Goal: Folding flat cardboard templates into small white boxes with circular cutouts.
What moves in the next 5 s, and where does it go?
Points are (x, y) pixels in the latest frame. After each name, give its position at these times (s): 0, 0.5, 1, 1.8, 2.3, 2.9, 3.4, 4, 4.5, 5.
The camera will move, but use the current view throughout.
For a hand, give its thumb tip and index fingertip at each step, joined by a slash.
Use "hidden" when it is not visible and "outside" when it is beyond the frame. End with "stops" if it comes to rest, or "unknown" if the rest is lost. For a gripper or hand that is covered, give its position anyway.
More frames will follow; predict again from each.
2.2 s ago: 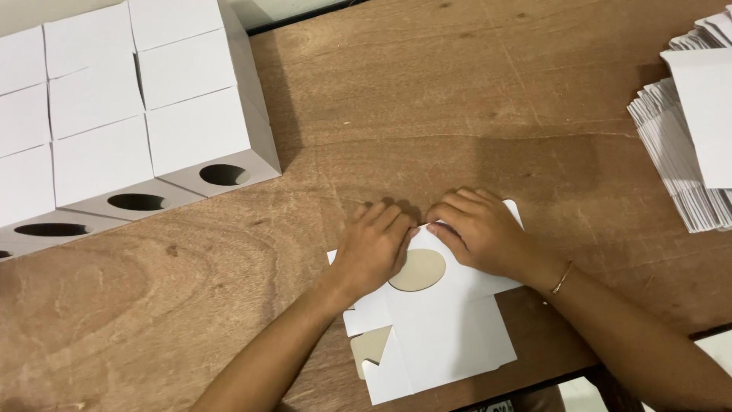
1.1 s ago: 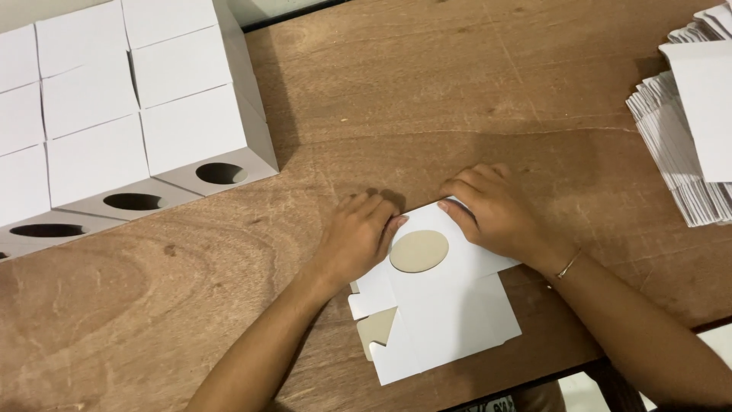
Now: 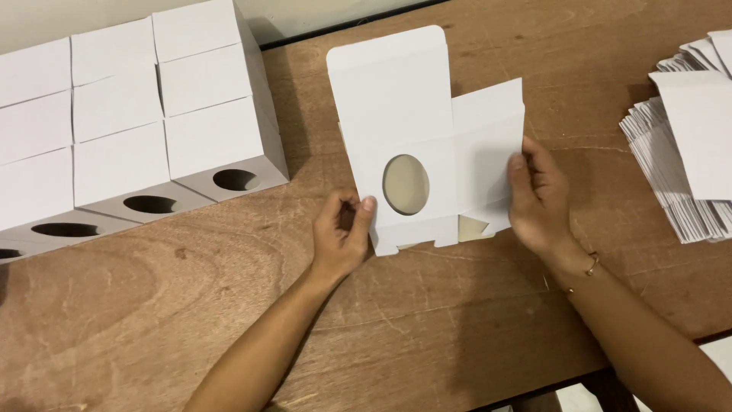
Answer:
white cardboard box template with oval cutout: (440, 164) (436, 223) (441, 312) stops
left hand: (368, 198)/(364, 201) (334, 187)/(296, 187) (415, 246)/(414, 234) (402, 239)/(400, 240) (404, 240)/(402, 240) (402, 238)/(402, 239) (403, 235)/(401, 240) (402, 239)/(403, 238) stops
right hand: (522, 155)/(509, 134) (497, 170)/(485, 157) (433, 240)/(414, 236) (429, 237)/(423, 232) (413, 239)/(411, 235) (411, 236)/(411, 236) (412, 237)/(412, 236) (415, 236)/(414, 237) stops

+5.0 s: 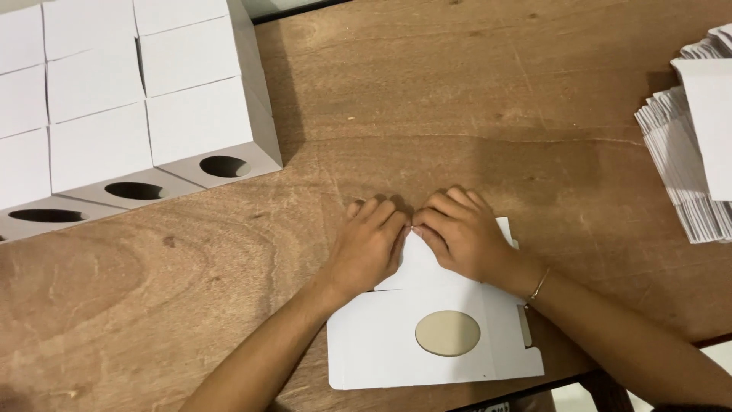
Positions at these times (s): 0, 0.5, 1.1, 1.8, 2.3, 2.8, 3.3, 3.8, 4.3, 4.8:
white cardboard box template with oval cutout: (440, 303) (439, 304) (438, 303) (439, 304) (436, 304) (434, 306) (431, 305) (430, 307) stops
right hand: (419, 227)/(418, 228) (422, 226)/(424, 231) (428, 227)/(428, 227) (436, 226)/(439, 226) (431, 229)/(432, 230) (432, 228)/(435, 229) (428, 229)/(432, 230) (434, 226)/(437, 230) (431, 229)/(436, 232) (429, 232)/(434, 237)

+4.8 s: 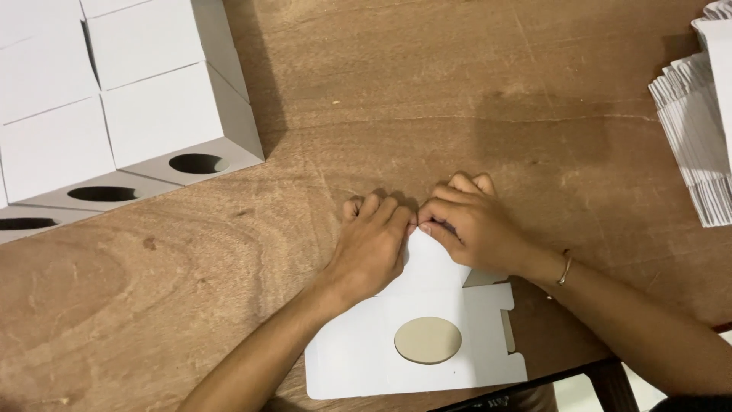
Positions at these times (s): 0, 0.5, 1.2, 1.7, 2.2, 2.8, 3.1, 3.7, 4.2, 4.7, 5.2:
right hand: (424, 226)/(429, 231) (425, 229)/(435, 237) (424, 230)/(433, 236) (425, 229)/(435, 236) (429, 223)/(438, 230) (425, 227)/(431, 231) (426, 225)/(434, 229) (429, 224)/(425, 221) (430, 218)/(440, 226) (432, 224)/(443, 233) (431, 227)/(447, 240)

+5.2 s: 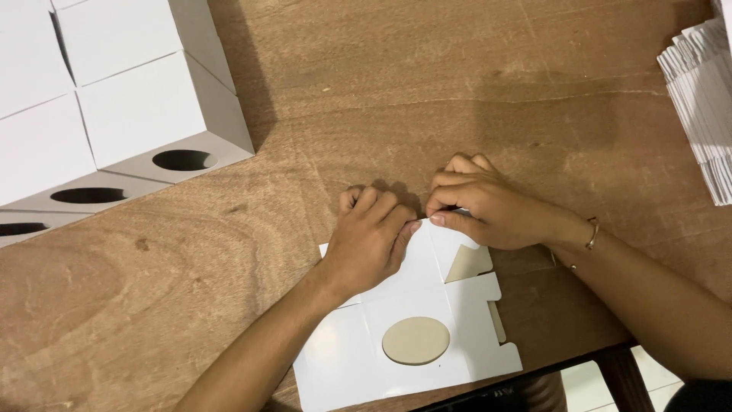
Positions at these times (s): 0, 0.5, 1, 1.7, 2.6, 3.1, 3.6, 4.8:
white cardboard box template with oval cutout: (407, 307) (408, 308) (407, 306) (415, 298) (418, 295) (421, 285) (417, 262) (401, 279)
left hand: (416, 221)/(412, 224) (417, 221)/(411, 229) (418, 222)/(411, 225) (401, 218)/(382, 232) (398, 214)/(377, 236) (387, 204)/(368, 230) (365, 184)/(356, 209) (369, 193)/(357, 217)
right hand: (428, 217)/(445, 230) (429, 218)/(447, 235) (424, 221)/(436, 232) (430, 208)/(440, 224) (430, 205)/(430, 214) (439, 190)/(439, 197) (457, 171)/(446, 148) (440, 197)/(433, 183)

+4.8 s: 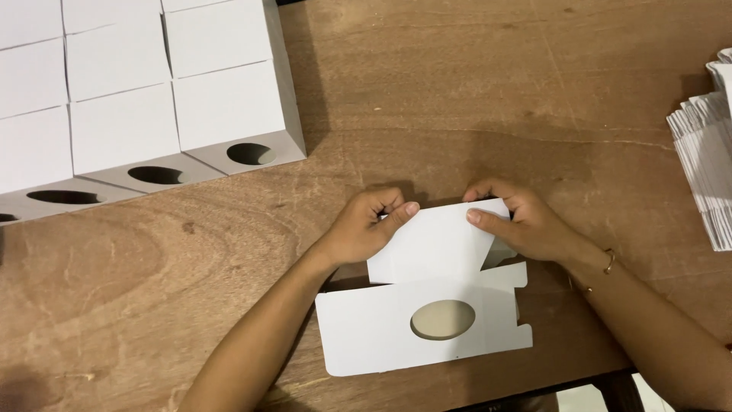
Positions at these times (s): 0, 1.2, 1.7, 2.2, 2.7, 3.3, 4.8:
white cardboard box template with oval cutout: (432, 286) (464, 206) (479, 233) (577, 211) (612, 324) (574, 221) (524, 221)
left hand: (413, 204)/(398, 224) (389, 181)/(404, 170) (445, 308)/(470, 184) (508, 351)/(438, 186) unknown
right hand: (474, 215)/(467, 203) (551, 154)/(546, 123) (584, 149)/(555, 112) unknown

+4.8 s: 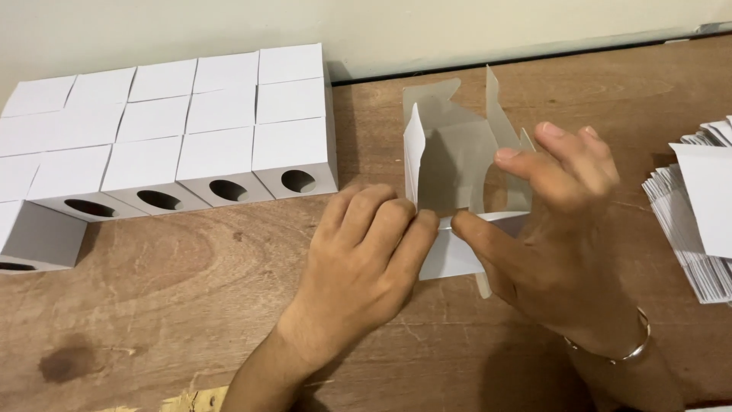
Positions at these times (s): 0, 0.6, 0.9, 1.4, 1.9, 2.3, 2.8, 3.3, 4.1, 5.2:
white cardboard box template with oval cutout: (467, 183) (461, 169) (457, 165) (447, 162) (445, 160) (440, 160) (435, 160) (432, 152) (416, 150) (412, 150)
left hand: (415, 218)/(425, 213) (421, 222)/(430, 217) (418, 216)/(427, 215) (413, 211)/(422, 209) (409, 199)/(426, 206) (404, 195)/(424, 199) (438, 208)/(432, 199) (412, 194)/(429, 200) (448, 204)/(422, 197) (425, 201)/(422, 203)
right hand: (460, 213)/(458, 222) (460, 216)/(454, 221) (476, 196)/(453, 227) (460, 224)/(452, 216) (463, 216)/(453, 210) (461, 210)/(455, 200) (461, 205)/(458, 201) (457, 197)/(449, 194) (457, 207)/(451, 200) (466, 188)/(466, 211)

